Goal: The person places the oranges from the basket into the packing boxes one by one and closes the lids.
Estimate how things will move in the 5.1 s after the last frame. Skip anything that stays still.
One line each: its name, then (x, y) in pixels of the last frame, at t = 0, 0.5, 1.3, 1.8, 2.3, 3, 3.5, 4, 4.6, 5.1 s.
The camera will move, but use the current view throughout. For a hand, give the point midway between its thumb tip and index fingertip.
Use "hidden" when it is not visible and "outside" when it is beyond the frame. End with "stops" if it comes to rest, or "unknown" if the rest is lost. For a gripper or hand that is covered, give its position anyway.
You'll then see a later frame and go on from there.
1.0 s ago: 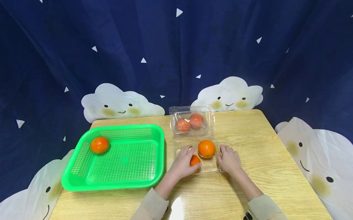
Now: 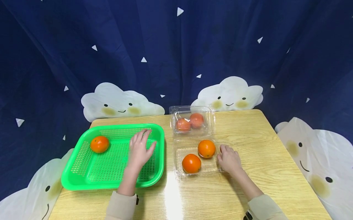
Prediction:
left hand: (155, 136) (129, 135) (110, 137) (106, 137) (104, 137) (107, 137) (106, 141) (106, 143) stops

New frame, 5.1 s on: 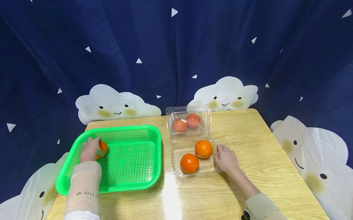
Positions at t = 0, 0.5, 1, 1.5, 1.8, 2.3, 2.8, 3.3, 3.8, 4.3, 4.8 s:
orange: (99, 149) (103, 148) (111, 142) (122, 135) (131, 132) (146, 130) (160, 131) (171, 137) (176, 144) (180, 149) (181, 152)
left hand: (103, 148) (107, 145) (116, 140) (126, 133) (135, 130) (150, 130) (163, 132) (175, 138) (181, 146) (184, 151) (185, 154)

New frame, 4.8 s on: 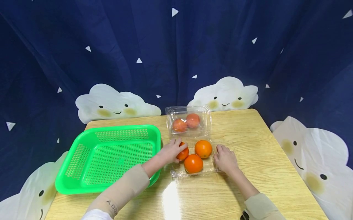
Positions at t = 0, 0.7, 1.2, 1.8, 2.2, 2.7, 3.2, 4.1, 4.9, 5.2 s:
left hand: (185, 154) (187, 156) (187, 156) (182, 146) (172, 124) (165, 114) (167, 113) (170, 112) (172, 123) (173, 129)
right hand: (217, 152) (217, 152) (217, 152) (217, 152) (217, 152) (217, 153) (217, 153) (217, 153) (217, 154) (223, 143)

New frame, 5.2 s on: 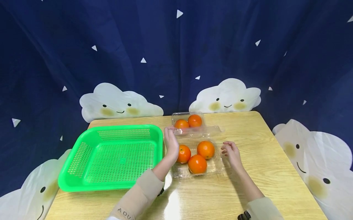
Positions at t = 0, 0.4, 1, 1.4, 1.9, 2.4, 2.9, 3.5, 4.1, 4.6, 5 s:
left hand: (175, 129) (176, 139) (175, 153) (174, 160) (176, 168) (177, 174) (177, 173) (176, 170) (184, 165) (189, 165) (188, 162)
right hand: (225, 144) (227, 138) (225, 151) (224, 158) (224, 164) (223, 168) (224, 169) (222, 168) (218, 163) (214, 165) (212, 162)

